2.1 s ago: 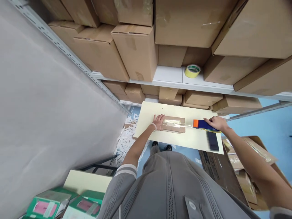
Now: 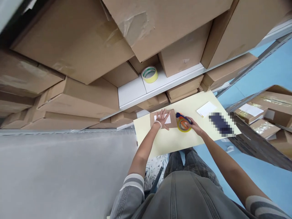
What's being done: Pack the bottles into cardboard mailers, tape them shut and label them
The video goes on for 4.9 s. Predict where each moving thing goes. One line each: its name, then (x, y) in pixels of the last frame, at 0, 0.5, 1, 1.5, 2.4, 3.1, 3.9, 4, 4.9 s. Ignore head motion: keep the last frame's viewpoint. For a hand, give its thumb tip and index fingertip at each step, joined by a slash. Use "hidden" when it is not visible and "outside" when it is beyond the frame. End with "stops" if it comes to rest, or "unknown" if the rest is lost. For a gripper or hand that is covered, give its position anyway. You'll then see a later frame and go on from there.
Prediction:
small brown cardboard mailer: (163, 120) (164, 119) (164, 120) (164, 119) (164, 120) (159, 126) stops
orange and blue tape dispenser: (183, 122) (193, 130) (182, 154) (173, 139) (174, 137) (178, 129) hidden hidden (174, 139)
left hand: (169, 130)/(169, 112) (168, 130)/(169, 112) (169, 130)/(169, 112) (170, 131)/(169, 113) (171, 129)/(167, 112) (159, 143)/(159, 124) stops
right hand: (185, 122)/(185, 117) (194, 134)/(196, 125) (185, 155)/(183, 146) (177, 140)/(174, 133) (176, 135)/(173, 132) (179, 128)/(173, 124) unknown

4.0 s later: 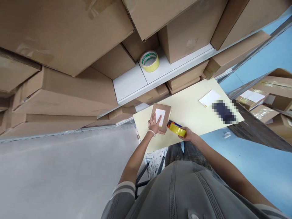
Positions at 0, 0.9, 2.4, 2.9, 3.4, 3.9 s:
orange and blue tape dispenser: hidden (178, 130) (195, 120) stops
left hand: (164, 135)/(160, 116) (164, 135)/(160, 116) (164, 135)/(160, 115) (164, 135)/(160, 115) (164, 134)/(161, 115) (155, 123)/(149, 116)

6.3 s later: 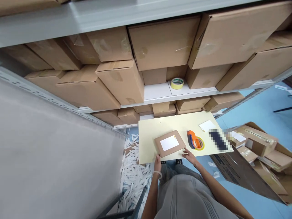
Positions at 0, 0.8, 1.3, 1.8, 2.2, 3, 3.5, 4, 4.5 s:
small brown cardboard mailer: (170, 144) (179, 141) stops
white shipping label: (207, 127) (207, 127) (207, 127) (209, 123) (207, 120) (203, 108) (220, 114) (196, 122) (211, 127)
spare white label sheets: hidden hidden hidden hidden (208, 125) (214, 125) (211, 129) stops
left hand: (160, 155)/(162, 154) (203, 133)/(200, 125) (205, 132)/(205, 128) (205, 128)/(204, 127) (205, 125)/(205, 125) (196, 113)/(197, 115) (213, 126)/(215, 127) (220, 139)/(227, 123) (212, 145)/(219, 131)
right hand: (182, 155)/(181, 150) (222, 140)/(220, 135) (245, 144)/(241, 141) (239, 136)/(234, 133) (216, 124)/(214, 121) (219, 123)/(218, 119) (245, 110)/(232, 118) (219, 130)/(213, 131) (220, 141)/(212, 138)

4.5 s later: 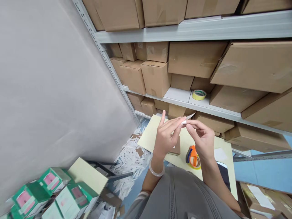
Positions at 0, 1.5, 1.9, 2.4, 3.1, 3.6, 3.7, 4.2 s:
white shipping label: (188, 118) (176, 124) (159, 121) (138, 109) (111, 118) (167, 116) (173, 119) (169, 136)
glossy label backing paper: hidden hidden (144, 122) (88, 155) (92, 127) hidden hidden hidden
left hand: (180, 127)/(189, 119) (172, 125)/(175, 125) (134, 123)/(137, 124) (72, 168)/(76, 169) (92, 134)/(95, 132) (159, 122)/(159, 117) (159, 118)/(159, 114) (161, 134)/(161, 134)
right hand: (187, 126)/(184, 123) (176, 126)/(177, 126) (166, 124)/(166, 124) (137, 109)/(137, 109) (110, 121)/(110, 117) (169, 116)/(172, 114) (176, 119)/(178, 118) (172, 135)/(175, 136)

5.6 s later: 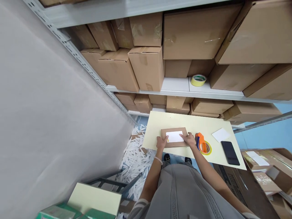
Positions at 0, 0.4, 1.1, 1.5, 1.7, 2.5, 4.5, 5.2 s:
small brown cardboard mailer: (175, 137) (174, 137) (244, 149) outside outside hidden hidden hidden
white shipping label: (175, 137) (174, 136) (243, 148) outside outside hidden hidden hidden
right hand: (181, 135)/(188, 133) (182, 133)/(183, 135) (272, 155)/(266, 154) outside outside outside unknown

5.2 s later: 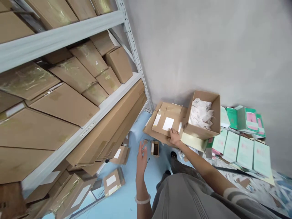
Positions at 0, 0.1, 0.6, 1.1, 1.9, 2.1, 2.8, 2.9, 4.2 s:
flattened cardboard mailer with white stickers: (169, 120) (169, 120) (169, 119) (172, 108) (168, 118) stops
green and pink bottle box: (249, 120) (249, 120) (249, 120) (249, 120) (249, 120) (249, 120) (249, 120) (249, 120) (276, 184)
left hand: (146, 147)/(141, 141) (144, 142)/(138, 137) (146, 121)/(145, 119) (146, 114)/(146, 111) (151, 115)/(151, 112) (164, 115)/(163, 112) (227, 131)/(224, 122) (219, 128)/(214, 121) unknown
right hand: (169, 139)/(170, 129) (167, 136)/(167, 126) (165, 133)/(165, 124) (172, 117)/(172, 113) (166, 134)/(168, 125) (178, 136)/(182, 128) (270, 132)/(283, 133) (249, 122)/(263, 121) (267, 180)/outside

